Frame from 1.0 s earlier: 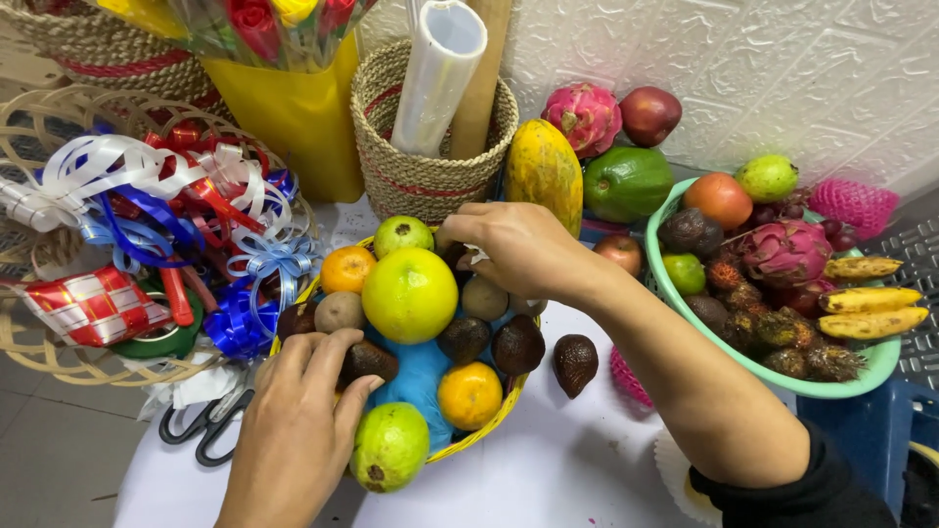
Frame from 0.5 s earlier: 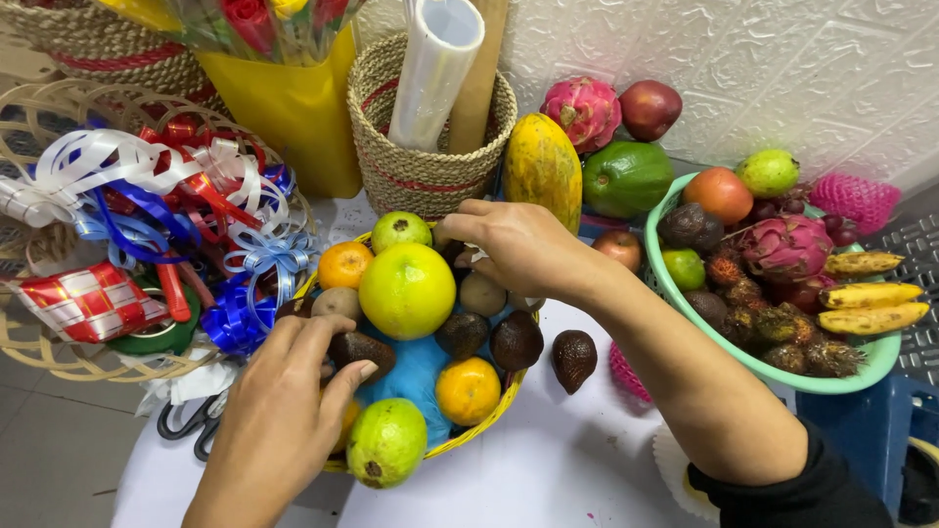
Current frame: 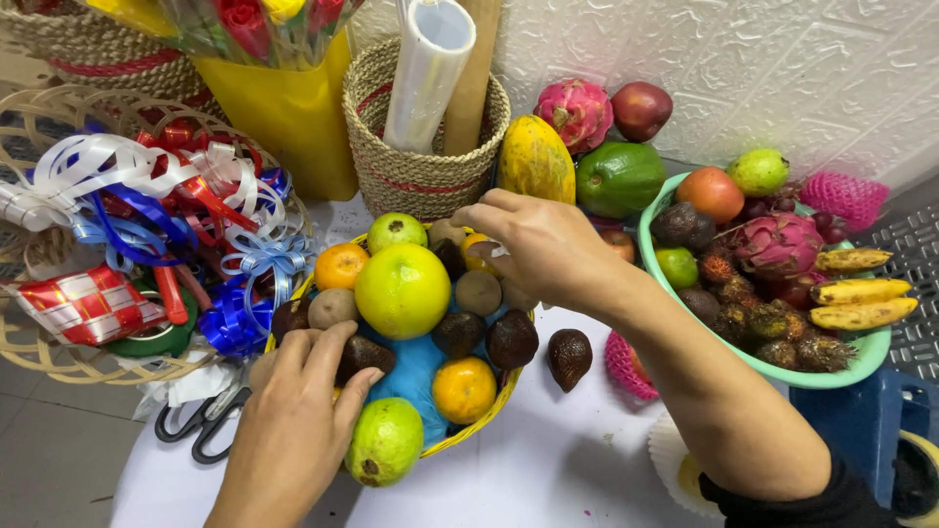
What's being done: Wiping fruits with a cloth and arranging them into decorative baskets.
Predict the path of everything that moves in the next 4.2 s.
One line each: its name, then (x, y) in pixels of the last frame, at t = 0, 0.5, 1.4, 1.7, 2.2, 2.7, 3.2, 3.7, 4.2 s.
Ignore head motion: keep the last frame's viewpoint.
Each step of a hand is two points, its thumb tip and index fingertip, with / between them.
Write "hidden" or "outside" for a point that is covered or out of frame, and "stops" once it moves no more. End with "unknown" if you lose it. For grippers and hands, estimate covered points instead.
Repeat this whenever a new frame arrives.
dark brown salak fruit: (676, 224) (676, 224) (676, 224) (676, 224) (676, 224) (676, 224) (676, 224) (671, 222) (697, 215)
left hand: (375, 376)/(353, 326) (373, 375)/(351, 329) (392, 369)/(346, 350) (389, 374)/(340, 350) (383, 378)/(353, 341) (376, 375)/(343, 337) (380, 391)/(358, 344) (362, 390)/(353, 341) (362, 403)/(361, 346)
right hand: (480, 254)/(457, 220) (428, 408)/(418, 392) (435, 415)/(411, 389) (471, 387)/(438, 360) (466, 427)/(432, 407) (468, 426)/(431, 407) (453, 456)/(430, 433) (664, 238)/(668, 191) (687, 234)/(699, 199)

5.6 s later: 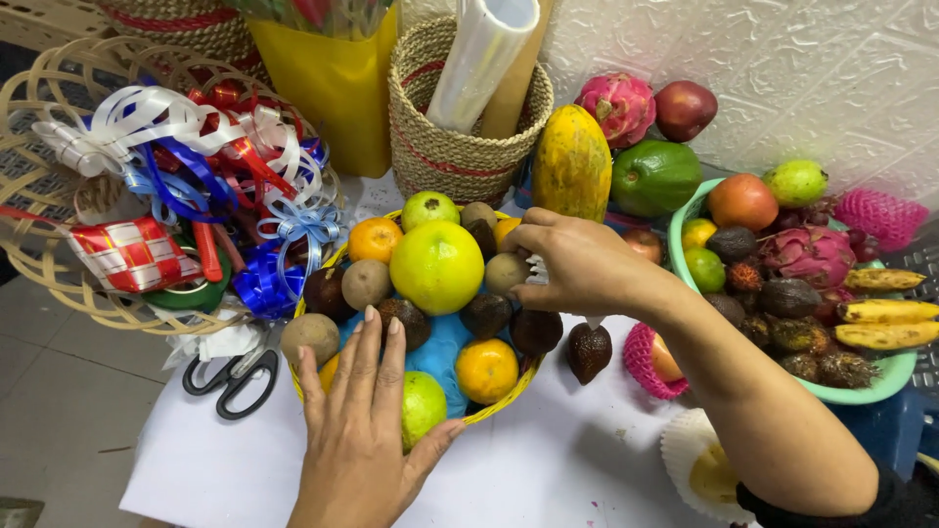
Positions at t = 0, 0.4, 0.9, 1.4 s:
round brown sapodilla: (506, 273) (533, 252) (480, 382) (441, 355)
left hand: (466, 423)/(395, 324) (451, 410)/(397, 324) (456, 456)/(393, 328) (453, 450)/(399, 329)
right hand: (517, 294)/(510, 257) (540, 278)/(537, 233) (492, 413)/(476, 355) (455, 371)/(447, 340)

